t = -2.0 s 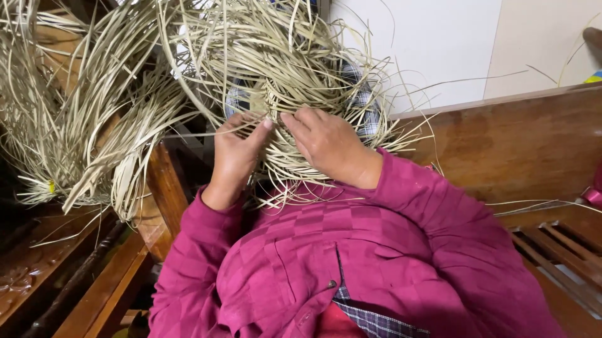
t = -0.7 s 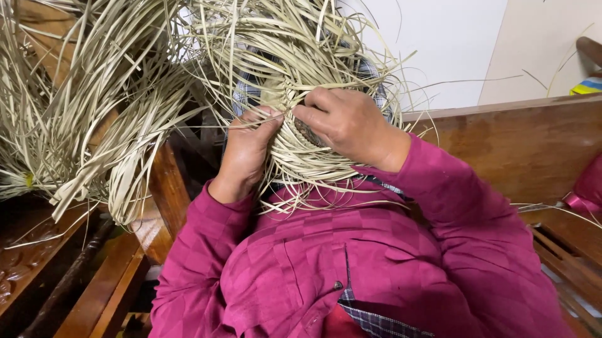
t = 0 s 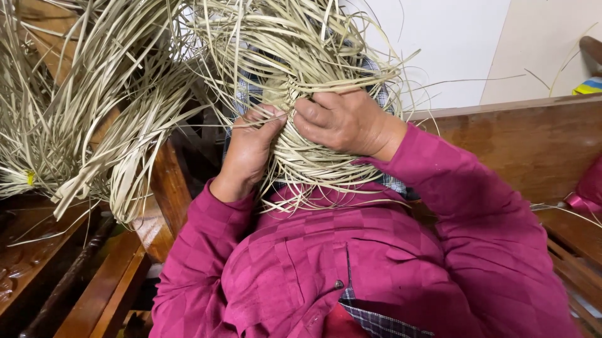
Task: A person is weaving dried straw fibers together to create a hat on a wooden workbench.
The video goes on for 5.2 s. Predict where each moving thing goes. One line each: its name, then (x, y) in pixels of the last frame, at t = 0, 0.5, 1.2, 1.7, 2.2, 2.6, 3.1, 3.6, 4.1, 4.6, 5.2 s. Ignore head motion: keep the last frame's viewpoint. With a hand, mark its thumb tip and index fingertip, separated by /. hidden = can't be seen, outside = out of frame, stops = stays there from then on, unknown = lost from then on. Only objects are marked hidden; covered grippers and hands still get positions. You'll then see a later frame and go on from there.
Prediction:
partly woven straw hat with loose strands: (295, 90) (293, 92) (297, 92) (297, 93) (298, 93) (297, 92) (298, 99) stops
left hand: (283, 114)/(283, 117) (284, 114)/(283, 115) (278, 111)/(279, 111) (280, 109)/(281, 112) (281, 110)/(282, 112) (280, 106)/(284, 111) (278, 119)/(285, 118) (273, 153)/(272, 145) (273, 151)/(272, 145) (274, 148)/(271, 144) (273, 145)/(266, 142)
right hand: (299, 120)/(298, 118) (309, 117)/(316, 121) (304, 133)/(312, 127) (293, 155)/(302, 150) (294, 155)/(304, 152) (302, 147)/(309, 148) (313, 142)/(311, 133) (292, 164)/(297, 156) (286, 167)/(300, 159) (283, 159)/(292, 157) (289, 150)/(281, 150)

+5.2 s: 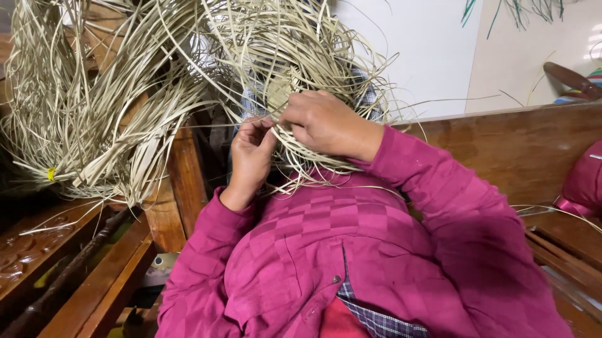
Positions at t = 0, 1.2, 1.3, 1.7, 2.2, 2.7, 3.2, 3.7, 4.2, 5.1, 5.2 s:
left hand: (277, 128)/(271, 125) (275, 124)/(277, 126) (274, 125)/(276, 126) (279, 128)/(275, 124) (281, 127)/(277, 119) (278, 128)/(285, 121) (279, 124)/(278, 121) (265, 108)/(264, 112) (144, 100)/(171, 83) (278, 120)/(277, 118) (278, 120)/(277, 118)
right hand: (292, 126)/(285, 127) (297, 131)/(292, 132) (295, 126)/(288, 126) (311, 118)/(302, 108) (316, 123)/(309, 115) (314, 139)/(311, 135) (323, 135)/(321, 136) (323, 143)/(327, 147) (328, 133)/(328, 140) (437, 117)/(430, 117) (361, 140)/(354, 142)

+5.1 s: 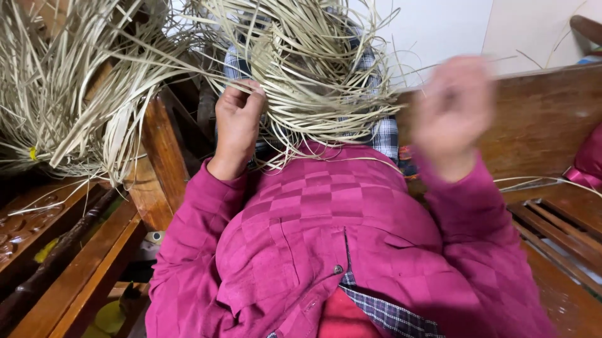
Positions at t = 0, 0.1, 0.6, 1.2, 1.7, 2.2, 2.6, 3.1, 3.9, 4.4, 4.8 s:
partly woven straw hat with loose strands: (290, 58) (289, 59) (282, 56) (283, 45) (284, 40) (285, 36) (287, 40) (293, 43) (293, 43) (295, 38) (293, 34)
left hand: (260, 90)/(260, 89) (261, 90)/(258, 88) (265, 92)/(259, 88) (260, 86)/(254, 83) (257, 89)/(255, 88) (263, 90)/(263, 98) (260, 83)/(256, 81) (265, 78)/(263, 79) (266, 77)/(261, 74) (265, 77)/(259, 78) (265, 79)/(263, 82)
right hand: (436, 83)/(428, 83) (348, 113)/(339, 115) (277, 97)/(285, 90) (281, 88)/(265, 86) (264, 94)/(252, 87) (241, 83)/(238, 81) (264, 86)/(261, 75) (285, 88)/(285, 88) (273, 89)/(281, 79) (275, 78)/(270, 69) (281, 77)/(284, 80)

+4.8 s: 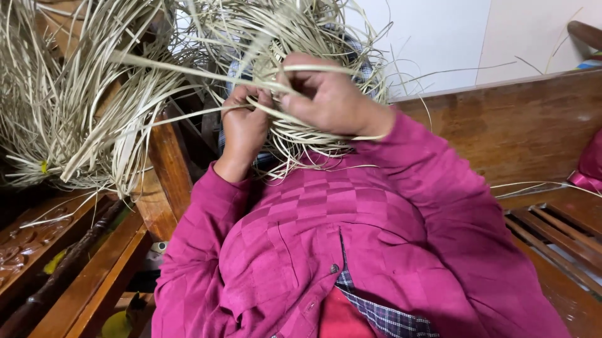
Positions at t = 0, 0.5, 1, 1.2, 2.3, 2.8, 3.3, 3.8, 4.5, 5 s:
partly woven straw hat with loose strands: (292, 51) (292, 56) (285, 55) (287, 53) (294, 48) (287, 48) (286, 51) (283, 47) (284, 38) (287, 43)
left hand: (266, 93)/(264, 96) (269, 90)/(268, 91) (266, 94)/(267, 95) (268, 91)/(266, 93) (267, 89)/(265, 87) (269, 84)/(266, 91) (271, 83)/(272, 86) (271, 82)/(270, 81) (268, 87)/(265, 83) (275, 80)/(276, 83)
right hand: (280, 93)/(282, 95) (279, 97)/(286, 89) (281, 95)/(286, 96) (278, 102)/(277, 88) (264, 89)/(261, 71) (283, 82)/(287, 84) (281, 92)/(291, 90) (275, 89)/(282, 81) (264, 80)/(266, 72) (276, 94)/(286, 85)

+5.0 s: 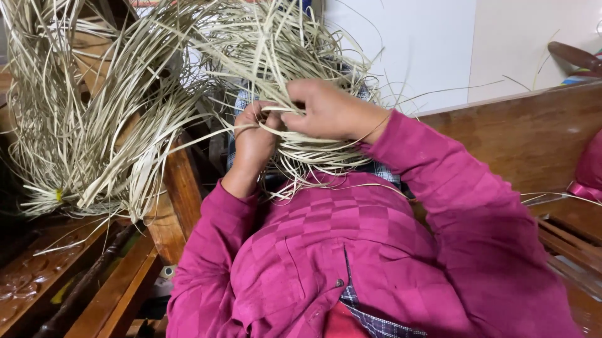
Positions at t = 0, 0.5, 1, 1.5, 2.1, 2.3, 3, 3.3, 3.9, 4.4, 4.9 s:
partly woven straw hat with loose strands: (292, 75) (290, 78) (289, 78) (289, 69) (290, 72) (287, 77) (293, 82) (293, 90) (294, 94) stops
left hand: (281, 108)/(282, 110) (279, 110)/(279, 112) (280, 105)/(280, 112) (282, 107)/(276, 103) (282, 111)/(280, 107) (276, 104)/(276, 106) (110, 31)/(117, 47) (146, 136)/(124, 129) (268, 148)/(270, 143) (271, 122)/(274, 137) (275, 121)/(278, 135)
right hand: (283, 120)/(292, 112) (296, 116)/(301, 102) (298, 116)/(305, 105) (274, 109)/(273, 101) (282, 108)/(288, 101) (288, 109)/(292, 95) (294, 115)/(294, 117) (295, 121)/(293, 119) (301, 125)/(297, 121) (304, 131)/(301, 127) (457, 100)/(481, 84)

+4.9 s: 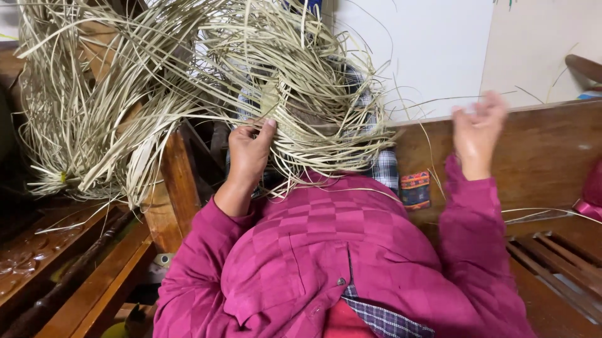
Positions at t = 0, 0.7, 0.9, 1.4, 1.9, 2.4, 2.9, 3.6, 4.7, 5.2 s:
partly woven straw hat with loose strands: (293, 94) (291, 89) (290, 86) (283, 80) (274, 77) (272, 77) (280, 77) (282, 71) (276, 77) (284, 82)
left hand: (272, 120)/(274, 134) (285, 105)/(281, 110) (285, 105)/(280, 108) (283, 96)/(277, 93) (277, 98)/(275, 87) (278, 100)/(280, 93) (279, 101)/(276, 92) (284, 102)/(282, 95) (277, 91)/(275, 94) (270, 93)/(272, 95)
right hand: (457, 109)/(482, 95) (293, 140)/(289, 119) (298, 123)/(292, 115) (288, 87)/(286, 89) (285, 103)/(288, 97) (270, 94)/(281, 87) (311, 120)/(319, 125) (276, 96)/(264, 93) (278, 90)/(266, 91) (239, 187)/(242, 185)

